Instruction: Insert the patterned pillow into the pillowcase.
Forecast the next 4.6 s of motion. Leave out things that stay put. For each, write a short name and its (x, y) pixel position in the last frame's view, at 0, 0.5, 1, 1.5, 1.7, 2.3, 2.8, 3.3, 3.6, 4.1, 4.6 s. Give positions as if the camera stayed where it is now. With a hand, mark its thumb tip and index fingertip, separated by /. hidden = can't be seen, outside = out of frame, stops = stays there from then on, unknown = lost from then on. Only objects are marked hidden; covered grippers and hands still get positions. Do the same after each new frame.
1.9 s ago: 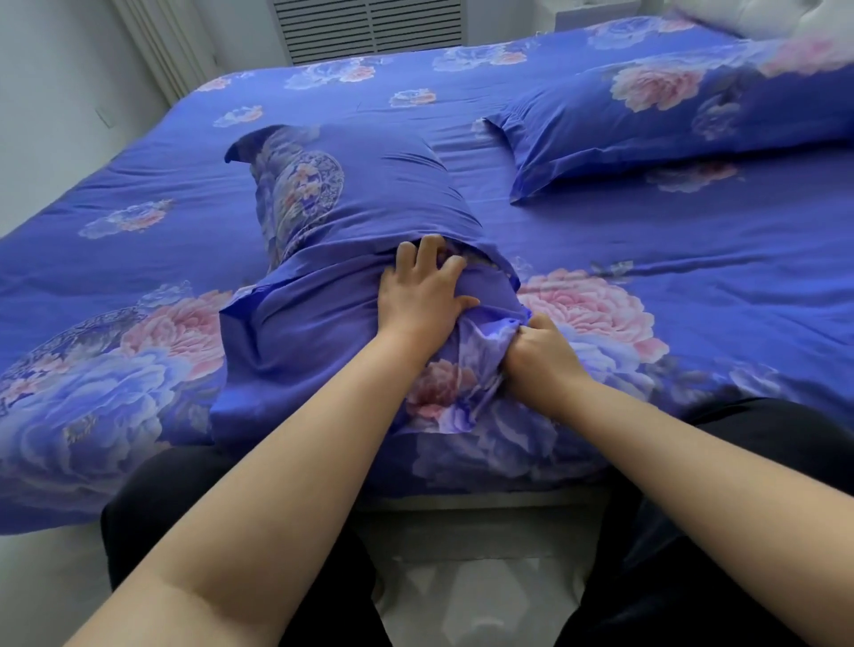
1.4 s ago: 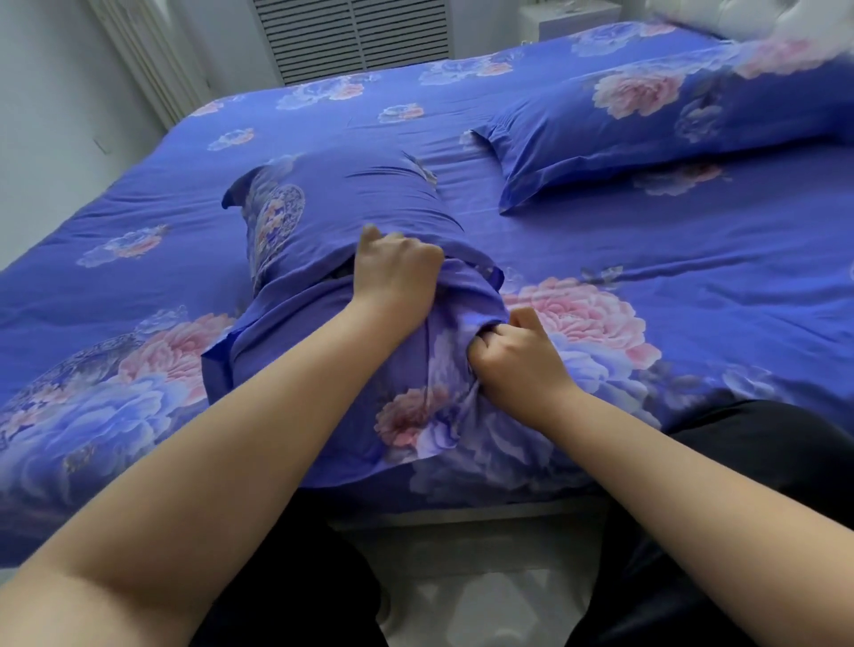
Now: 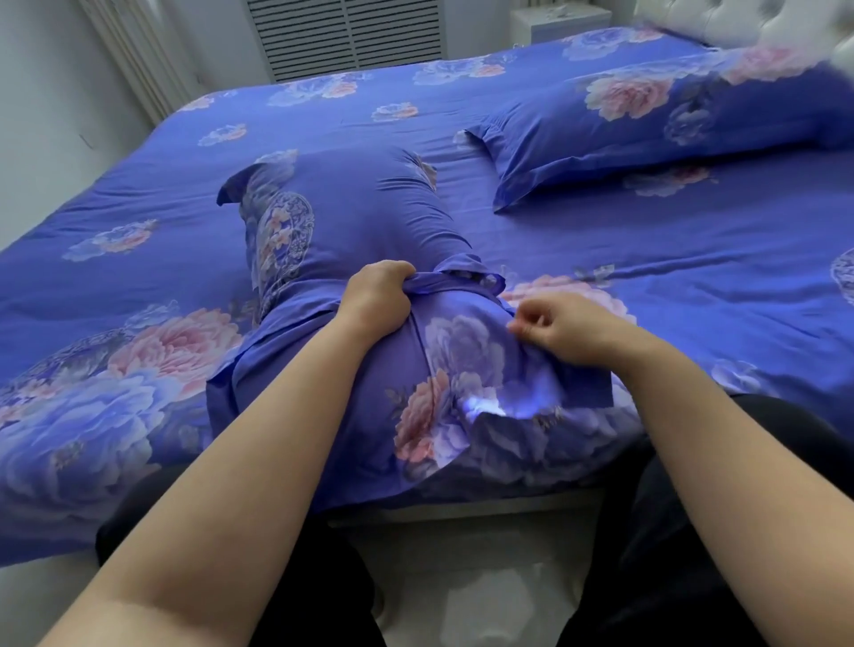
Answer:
pillow in purple floral pillowcase: (367, 293) (368, 291) (366, 295) (396, 271) (399, 277) (387, 288) (377, 290) (369, 286) (363, 287) (329, 280) (335, 287)
left hand: (391, 292)/(403, 291) (385, 285)/(395, 278) (405, 288)/(399, 278) (384, 261)/(350, 254) (408, 292)/(385, 270) (339, 399)/(316, 380) (316, 384)/(321, 392) (382, 413)/(363, 393) (395, 420)/(354, 389) (326, 371)/(266, 349) (308, 417)/(268, 398)
right hand: (503, 317)/(530, 331) (476, 317)/(467, 320) (495, 322)/(502, 327) (526, 243)/(560, 251) (555, 280)/(564, 266) (389, 412)/(404, 407) (335, 366)/(366, 348) (330, 309)/(344, 300) (314, 325)/(329, 322) (315, 335)/(323, 335) (337, 327)/(346, 330)

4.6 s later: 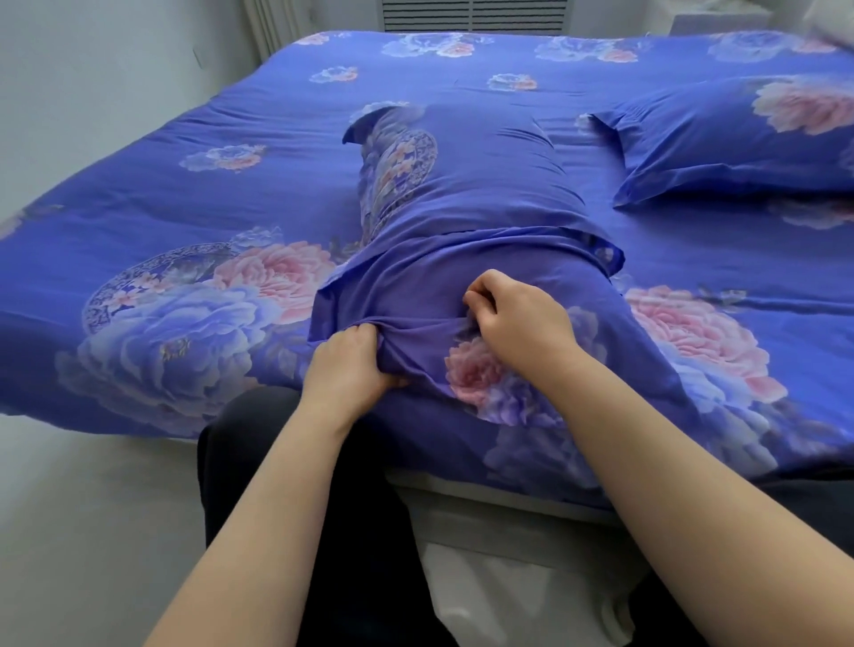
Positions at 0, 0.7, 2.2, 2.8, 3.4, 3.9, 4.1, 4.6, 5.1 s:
pillow in purple floral pillowcase: (474, 247) (481, 244) (475, 263) (474, 256) (477, 264) (488, 248) (490, 270) (505, 279) (505, 274)
left hand: (412, 371)/(375, 343) (408, 346)/(407, 338) (335, 390)/(349, 379) (330, 382)/(346, 379) (400, 348)/(393, 308) (428, 291)/(404, 243) (425, 302)/(406, 254) (512, 299)/(523, 288) (473, 280)/(495, 267)
right hand: (472, 289)/(475, 294) (409, 257)/(435, 238) (371, 287)/(382, 274) (337, 276)/(352, 259) (421, 388)/(410, 354) (506, 320)/(504, 317) (492, 374)/(496, 362) (537, 275)/(526, 282) (546, 278)/(540, 250)

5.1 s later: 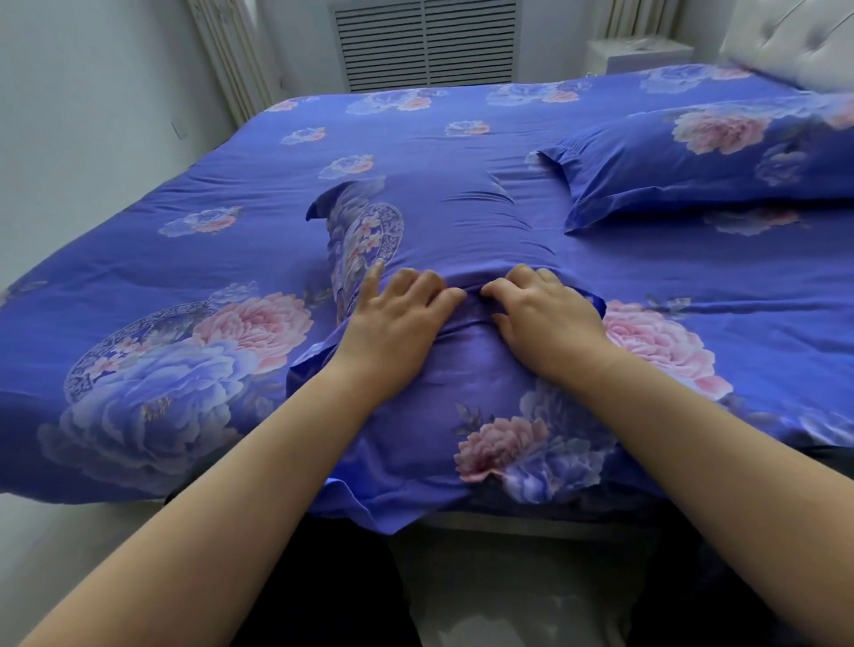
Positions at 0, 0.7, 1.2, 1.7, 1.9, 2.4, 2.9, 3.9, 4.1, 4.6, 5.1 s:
pillow in purple floral pillowcase: (454, 307) (456, 291) (449, 286) (457, 299) (456, 301) (453, 295) (457, 294) (452, 293) (452, 294) (451, 295) (446, 296)
left hand: (424, 316)/(444, 301) (403, 284)/(391, 281) (398, 262)/(393, 252) (414, 279)/(393, 280) (386, 295)/(374, 302) (332, 305)/(323, 306) (343, 300)/(340, 306) (428, 254)/(403, 266) (396, 271)/(391, 272) (403, 256)/(403, 256) (426, 271)/(419, 270)
right hand: (490, 307)/(483, 282) (520, 274)/(507, 267) (524, 255)/(513, 249) (538, 269)/(542, 269) (562, 273)/(559, 275) (566, 281)/(561, 287) (593, 284)/(586, 273) (438, 243)/(476, 251) (472, 245)/(517, 251) (457, 243)/(471, 239) (458, 235)/(462, 232)

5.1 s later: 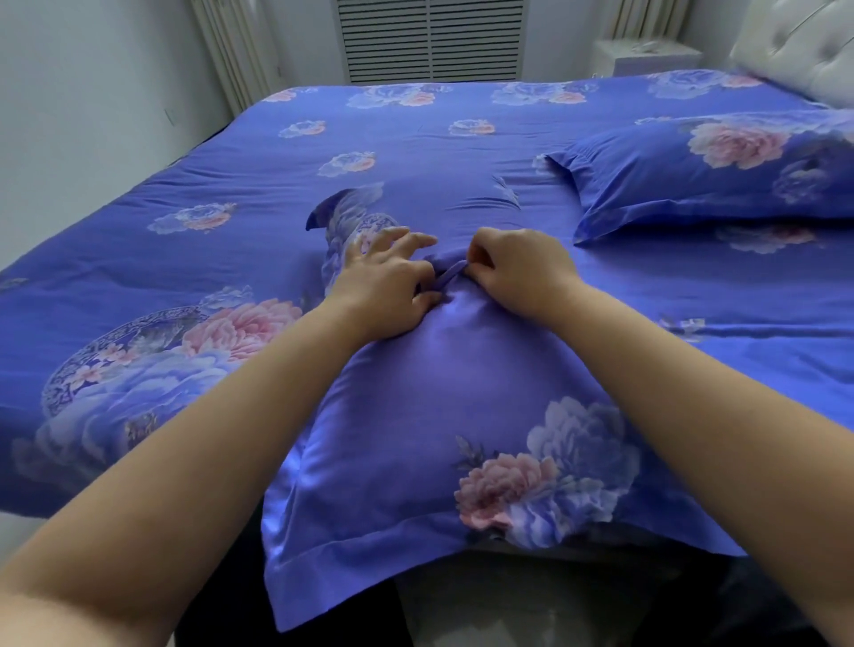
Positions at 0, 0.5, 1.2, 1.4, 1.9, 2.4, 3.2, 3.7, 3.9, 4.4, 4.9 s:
pillow in purple floral pillowcase: (456, 317) (461, 311) (460, 304) (457, 306) (457, 306) (466, 308) (471, 324) (477, 338) (482, 330) (471, 336) (471, 337)
left hand: (436, 290)/(429, 288) (388, 276)/(399, 277) (340, 289)/(348, 297) (339, 307)/(345, 310) (320, 313)/(328, 317) (355, 299)/(353, 295) (387, 295)/(384, 307) (370, 333)/(380, 360) (346, 338)/(365, 323) (413, 313)/(422, 290) (463, 227)/(454, 252)
right hand: (473, 254)/(476, 251) (542, 264)/(533, 262) (570, 266)/(563, 266) (568, 267)/(567, 269) (575, 297)/(569, 299) (572, 288)/(583, 290) (568, 278)/(541, 244) (617, 328)/(598, 300) (616, 339)/(601, 318) (512, 315)/(517, 306) (438, 320)/(448, 274)

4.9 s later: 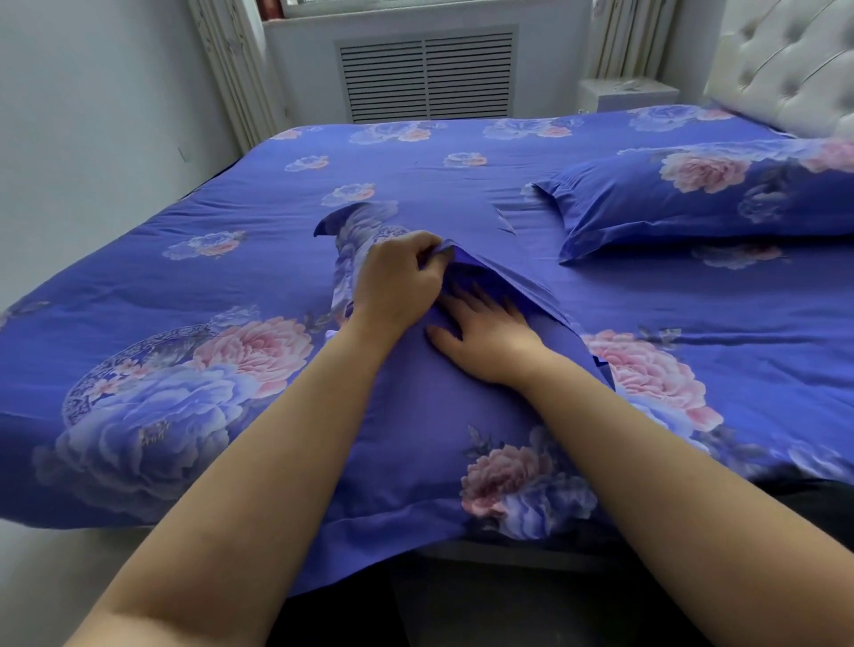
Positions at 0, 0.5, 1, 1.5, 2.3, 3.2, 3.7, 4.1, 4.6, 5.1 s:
pillow in purple floral pillowcase: (456, 340) (463, 337) (456, 342) (466, 341) (454, 343) (455, 289) (468, 301) (468, 297) (483, 202) (471, 242)
left hand: (445, 243)/(439, 265) (461, 246)/(448, 272) (445, 304)/(450, 300) (367, 352)/(374, 330) (402, 337)/(362, 319) (487, 228)/(488, 207) (526, 423)/(508, 327) (447, 392)/(379, 330) (419, 267)/(406, 233) (378, 361)/(386, 352)
right hand: (427, 326)/(436, 286) (455, 300)/(493, 274) (476, 317)/(492, 280) (612, 334)/(607, 311) (490, 320)/(521, 298) unknown

